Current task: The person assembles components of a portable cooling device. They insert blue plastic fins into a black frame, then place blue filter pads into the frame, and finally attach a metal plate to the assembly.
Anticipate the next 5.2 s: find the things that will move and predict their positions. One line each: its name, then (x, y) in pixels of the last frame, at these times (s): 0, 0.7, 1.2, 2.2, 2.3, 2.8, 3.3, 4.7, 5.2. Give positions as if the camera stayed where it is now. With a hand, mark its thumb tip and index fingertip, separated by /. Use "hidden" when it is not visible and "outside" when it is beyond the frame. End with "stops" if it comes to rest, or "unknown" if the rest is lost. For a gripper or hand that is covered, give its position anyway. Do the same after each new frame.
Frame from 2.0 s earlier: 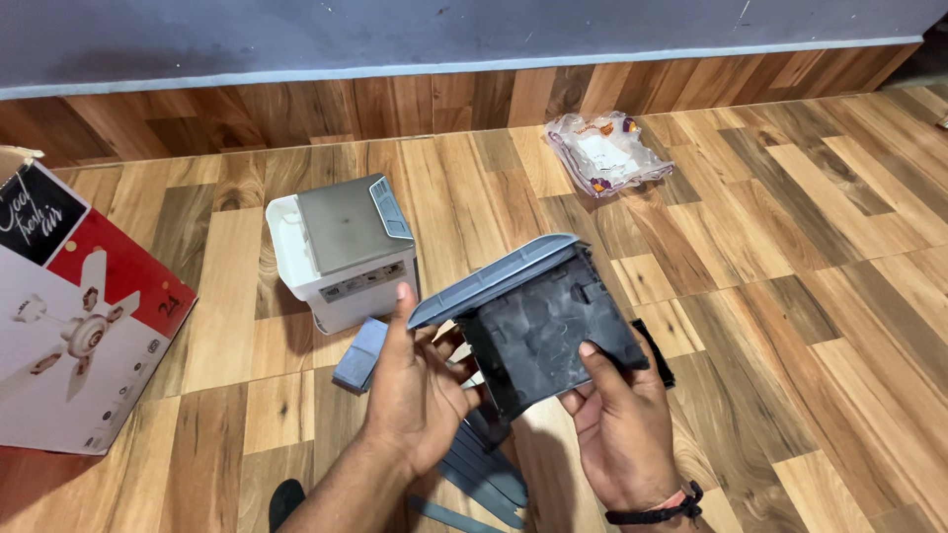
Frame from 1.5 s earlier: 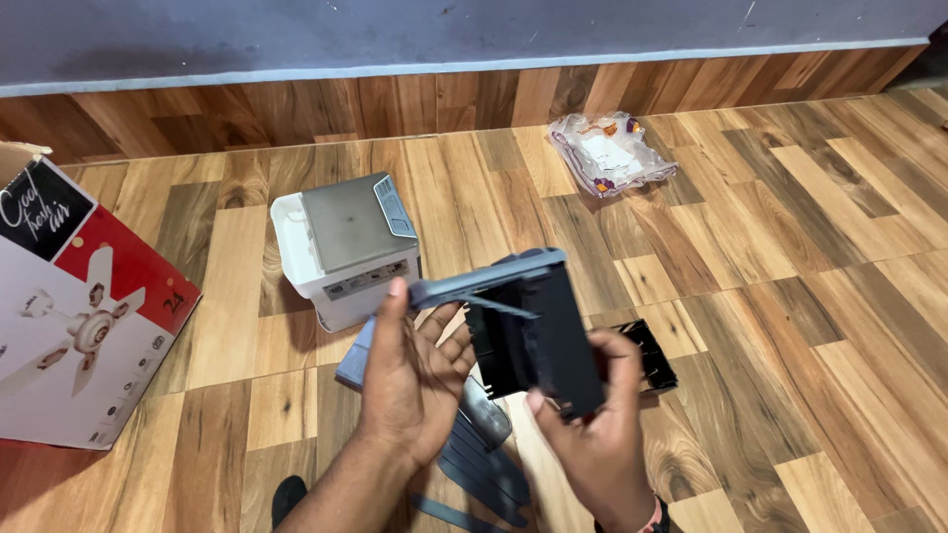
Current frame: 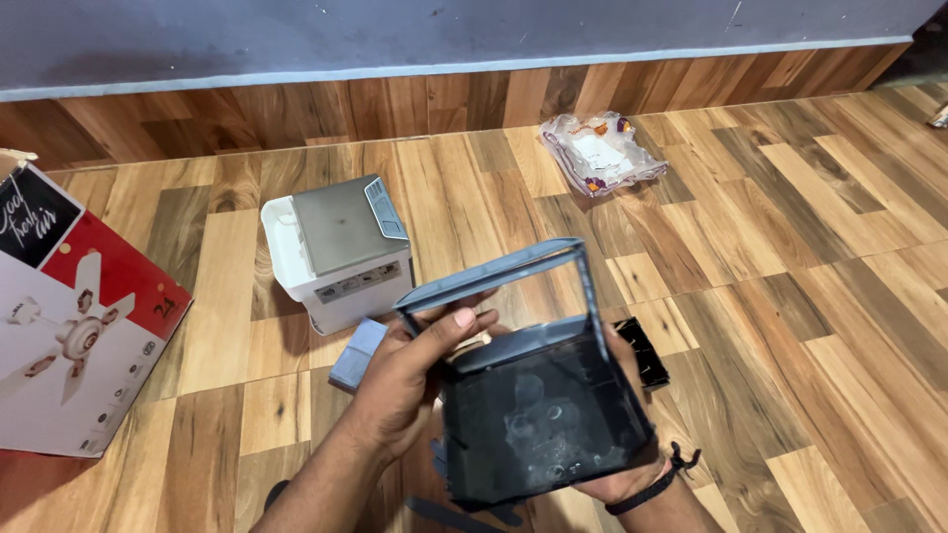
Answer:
black plastic tray with blue frame: (533, 388) (535, 360) (576, 364) (552, 347) (544, 338) (551, 341) (551, 346) (511, 301) (538, 345)
left hand: (461, 308)/(478, 292) (438, 296)/(479, 292) (476, 369)/(490, 309) (455, 327)/(477, 332) (454, 327)/(475, 333) (484, 345)/(505, 358) (496, 361)/(513, 364) (511, 384)/(512, 361) (516, 391)/(521, 367)
right hand: (600, 325)/(503, 339) (686, 321)/(571, 288) (684, 301)/(582, 292) (686, 315)/(554, 304) (658, 323)/(563, 297) (639, 309)/(585, 319) (629, 311)/(584, 321) (628, 337)/(592, 292) (695, 324)/(628, 281)

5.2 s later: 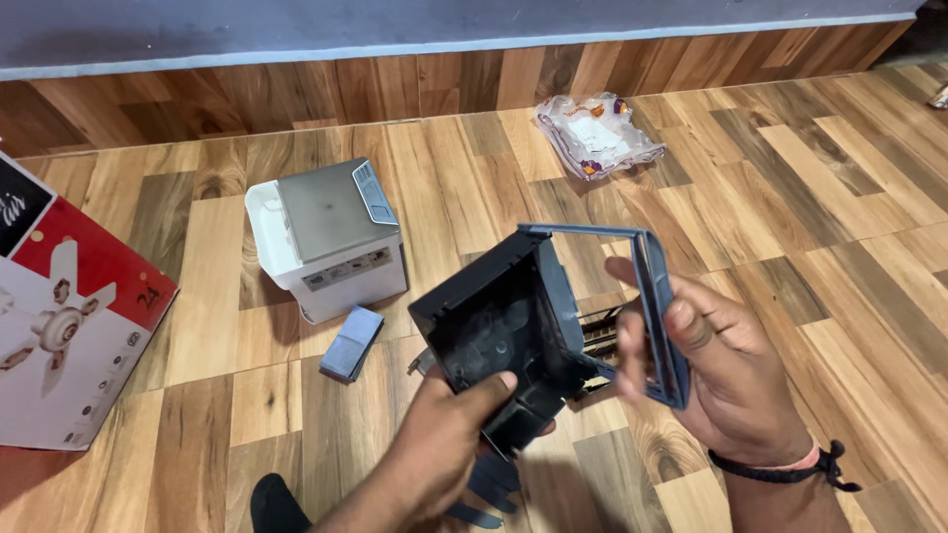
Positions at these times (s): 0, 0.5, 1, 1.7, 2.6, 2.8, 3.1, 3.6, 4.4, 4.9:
black plastic tray with blue frame: (530, 329) (470, 300) (498, 320) (488, 318) (534, 418) (535, 420) (530, 389) (482, 335) (560, 310) (579, 312)
left hand: (509, 375)/(515, 352) (484, 372)/(488, 350) (506, 402)/(516, 384) (522, 401)/(518, 363) (505, 343)/(540, 370) (499, 359)/(532, 387) (444, 333)/(482, 341) (409, 323)/(432, 316) (474, 337)/(486, 322) (481, 338)/(497, 319)
right hand: (689, 304)/(621, 263) (583, 322)/(580, 300) (582, 314)/(564, 304) (578, 314)/(560, 294) (563, 329)/(539, 324) (555, 333)/(540, 317) (615, 286)/(586, 269) (495, 401)/(550, 297) (585, 392)/(647, 242) (619, 399)/(693, 234)

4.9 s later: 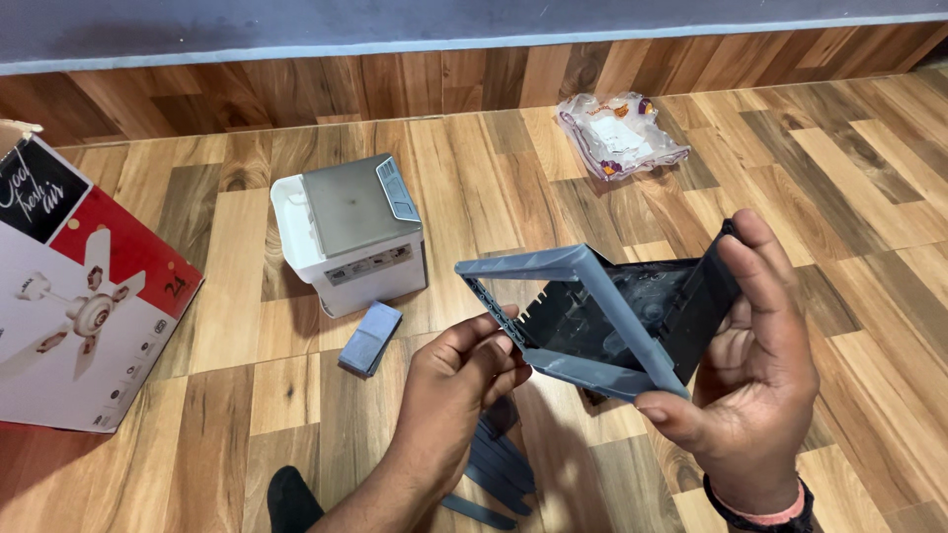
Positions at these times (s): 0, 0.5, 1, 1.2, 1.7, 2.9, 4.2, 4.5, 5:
black plastic tray with blue frame: (604, 315) (596, 320) (593, 320) (592, 310) (580, 297) (488, 246) (518, 265) stops
left hand: (501, 338)/(517, 318) (498, 339)/(506, 362) (481, 333)/(504, 333) (489, 330)/(504, 319) (488, 332)/(496, 336) (438, 306)/(441, 299) (481, 282)/(474, 271) (471, 312)/(442, 277) (479, 440)/(435, 433)
right hand: (649, 409)/(729, 240) (623, 427)/(705, 249) (620, 428)/(704, 245) (644, 412)/(714, 244) (643, 380)/(676, 253) (618, 371)/(614, 337) (562, 381)/(573, 352) (559, 391)/(582, 350) (497, 526)/(521, 443)

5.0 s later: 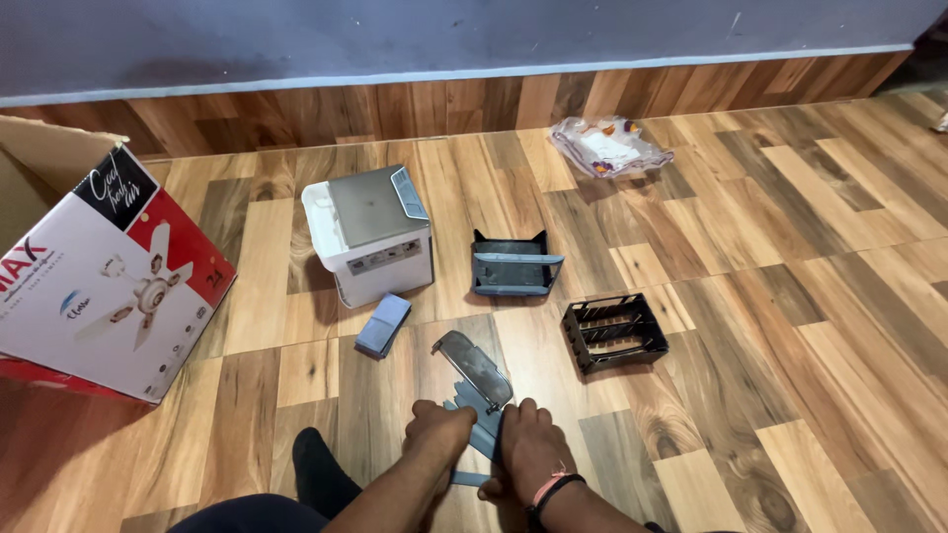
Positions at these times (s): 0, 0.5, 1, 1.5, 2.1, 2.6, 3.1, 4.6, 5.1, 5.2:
bunch of blue plastic fins: (480, 423) (463, 439) (459, 433) (468, 421) (477, 382) (470, 372) (475, 353) (477, 334) (470, 340) (466, 343)
left hand: (472, 417)/(433, 414) (456, 434)/(437, 429) (445, 425)/(435, 425) (436, 399)/(438, 404) (484, 369)/(474, 354) (455, 338)/(458, 326) (484, 350)/(479, 341) (489, 352)/(496, 349) (470, 344)/(487, 349) (465, 343)/(482, 350)
right hand: (488, 495)/(511, 421) (490, 465)/(496, 449) (487, 445)/(494, 444) (488, 442)/(498, 429) (475, 408)/(485, 392) (468, 399)/(477, 396) (478, 380)/(478, 371) (486, 375)/(487, 369) (488, 371)/(473, 371) (490, 368)/(476, 369)

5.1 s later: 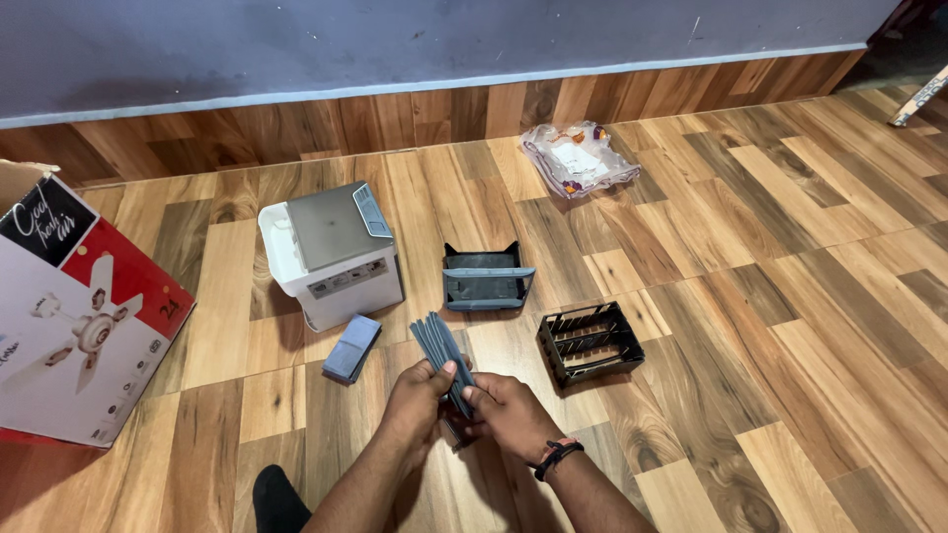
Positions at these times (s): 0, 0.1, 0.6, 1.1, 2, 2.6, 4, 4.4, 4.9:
bunch of blue plastic fins: (444, 361) (440, 365) (437, 368) (444, 368) (431, 360) (444, 360) (441, 346) (433, 350) (418, 343)
blue plastic fin: hidden (454, 353) (494, 336) (502, 311) stops
blue plastic fin: hidden hidden hidden hidden (491, 351) (479, 322) (467, 307) stops
left hand: (447, 363)/(465, 368) (442, 362)/(460, 368) (438, 365)/(448, 365) (455, 385)/(455, 367) (456, 374)/(446, 369) (459, 386)/(455, 365) (454, 376)/(456, 369) (449, 374)/(454, 374) (433, 371)/(436, 365)
right hand: (466, 390)/(451, 390) (468, 387)/(454, 389) (494, 372)/(481, 366) (517, 344)/(510, 341) (492, 364)/(485, 368) (499, 355)/(494, 334) (476, 349)/(470, 342) (481, 365)/(469, 369) (478, 358)/(475, 330)

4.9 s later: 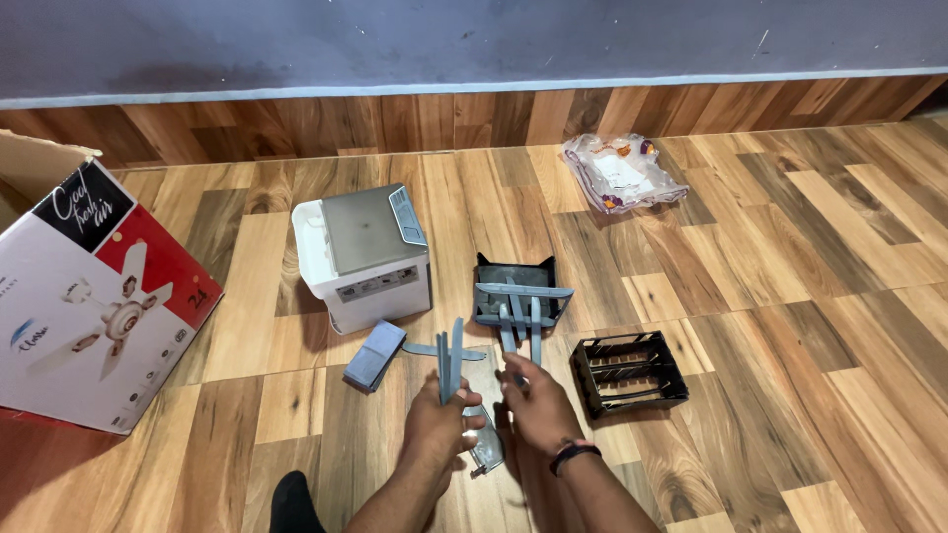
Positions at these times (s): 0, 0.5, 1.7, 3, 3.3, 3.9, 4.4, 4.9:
bunch of blue plastic fins: (449, 363) (459, 377) (467, 373) hidden hidden hidden hidden hidden
blue plastic fin: (443, 352) (443, 352) (443, 352) (425, 367) (450, 376) (447, 376) (468, 383) (490, 337)
blue plastic fin: hidden (492, 377) (492, 337) hidden hidden hidden hidden hidden
shiny gray metal plate: (478, 437) (478, 437) (478, 437) (478, 437) (478, 437) (443, 499) (457, 506) (462, 487)
left hand: (463, 395)/(466, 388) (473, 401)/(478, 409) (474, 409)/(483, 395) (449, 383)/(426, 370) (445, 388)/(424, 372) (461, 409)/(421, 393) (468, 400)/(432, 396) (474, 396)/(435, 392)
right hand: (509, 383)/(508, 353) (488, 388)/(479, 396) (519, 372)/(524, 347) (460, 391)/(458, 386) (469, 401)/(472, 395) (466, 407)/(474, 399) (478, 402)/(490, 401) (553, 359)/(569, 344)

